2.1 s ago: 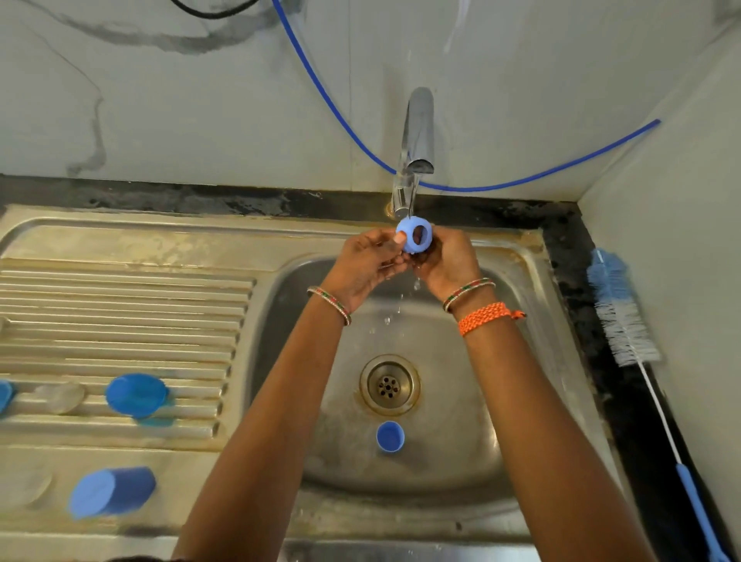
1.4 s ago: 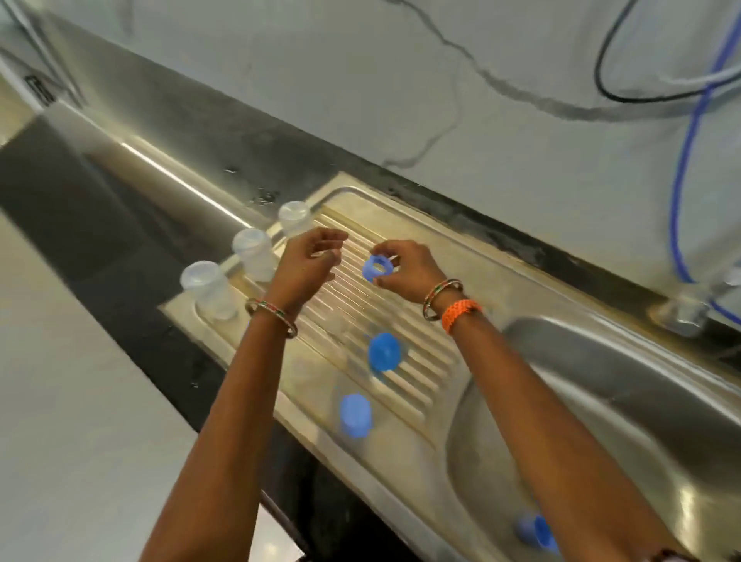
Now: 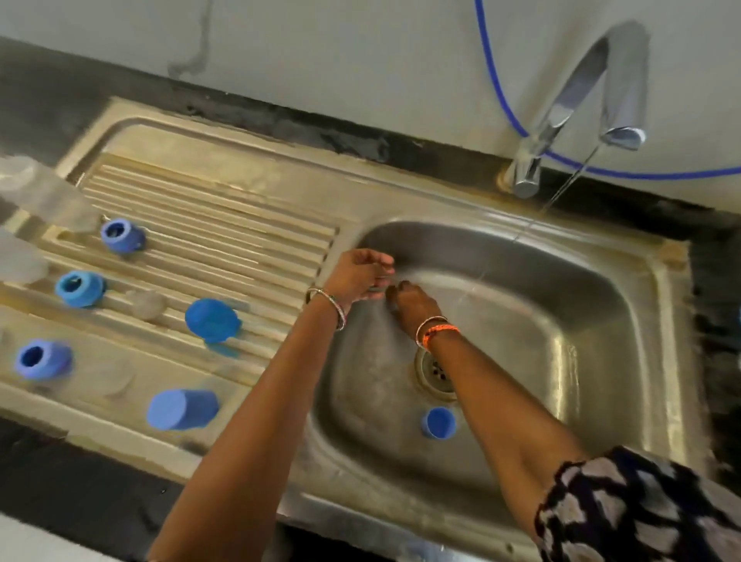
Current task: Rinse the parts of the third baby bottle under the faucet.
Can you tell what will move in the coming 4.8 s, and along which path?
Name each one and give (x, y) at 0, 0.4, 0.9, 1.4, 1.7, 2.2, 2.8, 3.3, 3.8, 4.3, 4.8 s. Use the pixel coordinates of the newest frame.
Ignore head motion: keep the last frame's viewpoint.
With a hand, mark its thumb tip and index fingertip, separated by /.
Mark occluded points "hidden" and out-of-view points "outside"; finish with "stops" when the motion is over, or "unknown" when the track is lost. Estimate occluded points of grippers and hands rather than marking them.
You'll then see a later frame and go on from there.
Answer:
clear silicone nipple: hidden (479, 266) (528, 222) (539, 224) (522, 219) (517, 220) (517, 234) (516, 231) (508, 246) (489, 255) (281, 247)
left hand: (385, 270)/(389, 262) (468, 253)/(477, 255) (521, 224)/(536, 229) (527, 211)/(528, 236) (501, 207)/(514, 234) (513, 187)/(535, 219) (511, 178)/(528, 218) (491, 203)/(525, 231) (458, 240)/(467, 242) (477, 269)/(491, 235) (294, 261)/(279, 247)
right hand: (395, 304)/(391, 294) (471, 254)/(476, 257) (532, 200)/(512, 220) (546, 197)/(525, 228) (513, 214)/(505, 227) (505, 222)/(507, 223) (530, 266)/(518, 241) (499, 239)/(543, 196) (490, 254)/(503, 234) (505, 240)/(491, 245) (292, 240)/(278, 231)

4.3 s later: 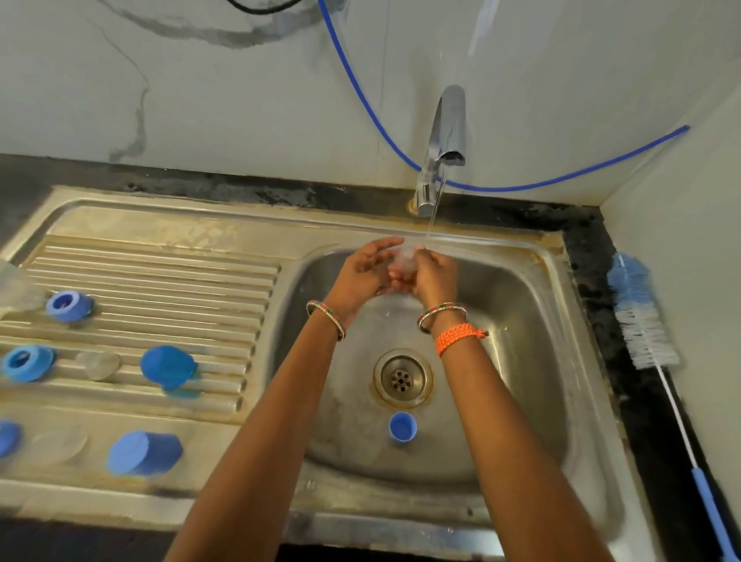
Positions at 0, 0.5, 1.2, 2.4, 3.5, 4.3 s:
clear silicone nipple: (403, 262) (231, 280) (131, 308) (138, 311) stops
periwinkle bottle cap: (403, 426) (403, 426) (403, 426) (416, 258) (429, 243) (426, 240)
left hand: (398, 276)/(403, 247) (238, 294)/(222, 283) (54, 324)/(53, 296) (403, 260)/(411, 269) (420, 250)/(431, 265) (418, 251)/(431, 252)
right hand: (415, 250)/(404, 255) (234, 275)/(220, 270) (126, 313)/(112, 297) (411, 242)/(414, 256) (417, 226)/(422, 218) (430, 250)/(424, 238)

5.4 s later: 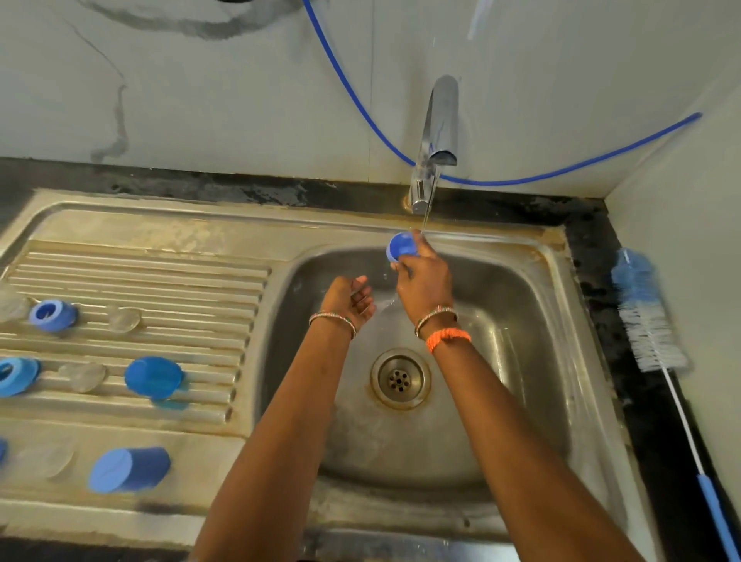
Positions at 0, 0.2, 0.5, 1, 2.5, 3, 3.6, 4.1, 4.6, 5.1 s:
periwinkle bottle cap: (402, 248) (394, 246) (411, 239) (409, 254) (379, 276) (174, 301) (222, 309) (257, 314) (257, 314) (400, 372)
chrome faucet handle: (419, 196) (419, 196) (419, 196) (419, 196) (419, 196) (419, 196) (419, 196) (416, 180) (413, 194) (413, 194)
left hand: (362, 285)/(370, 280) (364, 284)/(370, 283) (371, 282)/(385, 274) (365, 302)/(380, 293) (377, 291)/(369, 268) (94, 293)/(90, 261) (227, 258)/(241, 241) (322, 256)/(315, 225) (306, 324)/(321, 296) (340, 352)/(352, 335)
right hand: (402, 265)/(400, 266) (397, 251)/(400, 258) (419, 223)/(397, 233) (390, 259)/(414, 225) (398, 281)/(390, 267) (164, 309)/(165, 283) (343, 278)/(341, 290) (401, 174)/(423, 188) (378, 347)/(376, 339) (403, 378)/(414, 353)

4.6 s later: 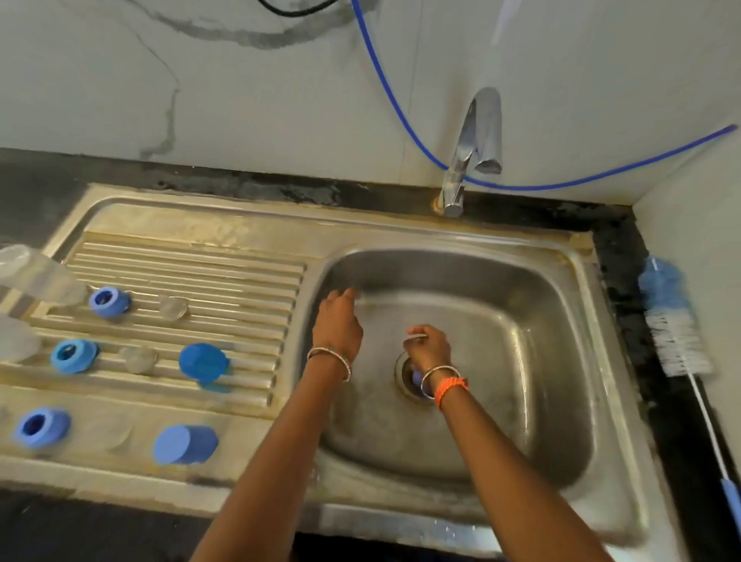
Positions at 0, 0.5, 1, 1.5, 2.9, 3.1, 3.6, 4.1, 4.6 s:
periwinkle bottle cap: (417, 377) (427, 368) (422, 259) (444, 267) (440, 268) (440, 263) (441, 270) (432, 270) (393, 300)
left hand: (339, 320)/(353, 294) (369, 347)/(381, 332) (433, 266)/(419, 260) (437, 251)/(455, 271) (406, 275)/(420, 268) (436, 267)/(439, 264) (436, 261)/(441, 274) (421, 265)/(440, 277) (376, 314)/(371, 264)
right hand: (405, 345)/(403, 337) (428, 376)/(438, 352) (461, 216)/(454, 231) (445, 227)/(446, 230) (445, 263)/(422, 269) (446, 258)/(428, 265) (430, 202)/(460, 179) (458, 198)/(463, 204) (379, 314)/(391, 289)

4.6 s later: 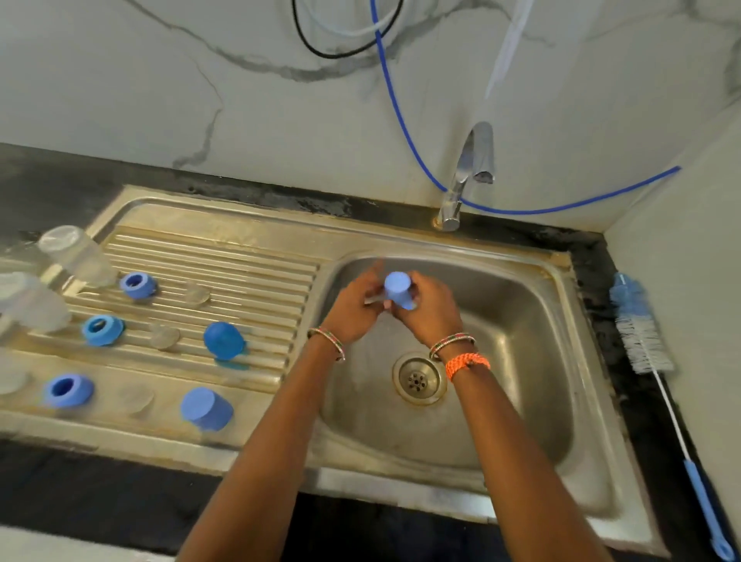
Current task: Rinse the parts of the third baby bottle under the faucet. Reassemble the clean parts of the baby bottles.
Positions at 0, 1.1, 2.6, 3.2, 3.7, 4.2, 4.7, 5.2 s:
periwinkle bottle cap: (399, 290) (229, 294) stops
clear baby bottle: (9, 373) (9, 373) (50, 291) (496, 308) (245, 335) outside outside outside
periwinkle bottle collar ring: (70, 392) (70, 392) (70, 392) (70, 392) (70, 392) (70, 392) (59, 371) (246, 283)
left hand: (383, 306)/(380, 262) (138, 301)/(147, 278) outside (279, 321)/(297, 253) (174, 330)/(166, 321) outside outside (130, 262)/(128, 248)
right hand: (385, 304)/(397, 284) (248, 287)/(257, 257) outside (433, 313)/(493, 313) (213, 347)/(255, 344) (29, 392)/(37, 357) (41, 377)/(63, 348) (193, 273)/(214, 276)

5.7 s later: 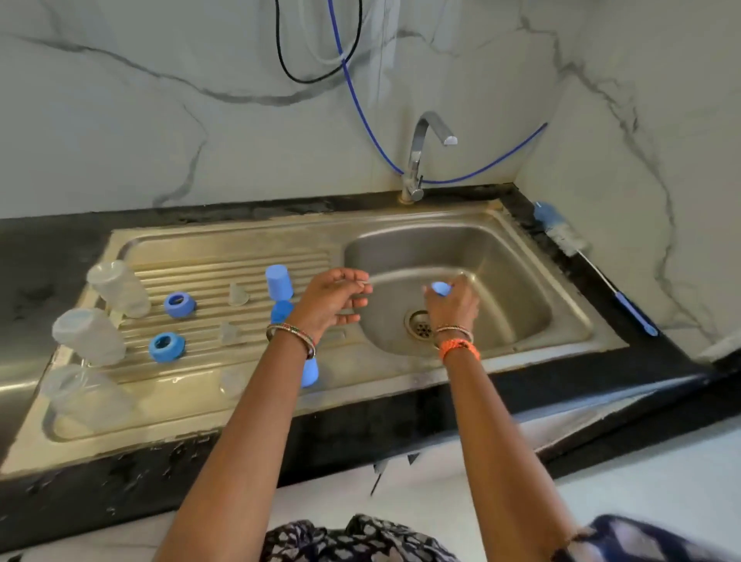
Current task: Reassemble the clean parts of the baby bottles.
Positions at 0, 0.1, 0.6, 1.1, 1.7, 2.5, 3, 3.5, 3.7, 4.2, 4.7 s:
periwinkle bottle collar ring: (441, 290) (413, 284) (207, 306) (193, 312) (291, 270) (221, 205) (212, 242) (210, 222) (208, 224) (212, 216) (202, 212)
clear silicone nipple: (233, 381) (233, 381) (233, 381) (261, 276) (406, 292) (302, 269) (206, 247) (211, 224) (208, 227) (213, 220) (203, 215)
left hand: (360, 284)/(369, 278) (360, 292)/(366, 289) (193, 302)/(204, 306) (191, 307)/(196, 309) (287, 264)/(295, 269) (209, 200)/(230, 201) (193, 227)/(225, 230) (209, 238)/(221, 224) (216, 240)/(215, 224) (218, 219)/(211, 209) (172, 203)/(194, 206)
right hand: (425, 294)/(441, 298) (398, 280)/(410, 286) (248, 312)/(244, 306) (257, 267)/(258, 262) (395, 273)/(406, 276) (219, 196)/(227, 200) (195, 251)/(202, 234) (171, 238)/(184, 200) (169, 236)/(187, 212) (172, 225)/(192, 195) (202, 215)/(203, 211)

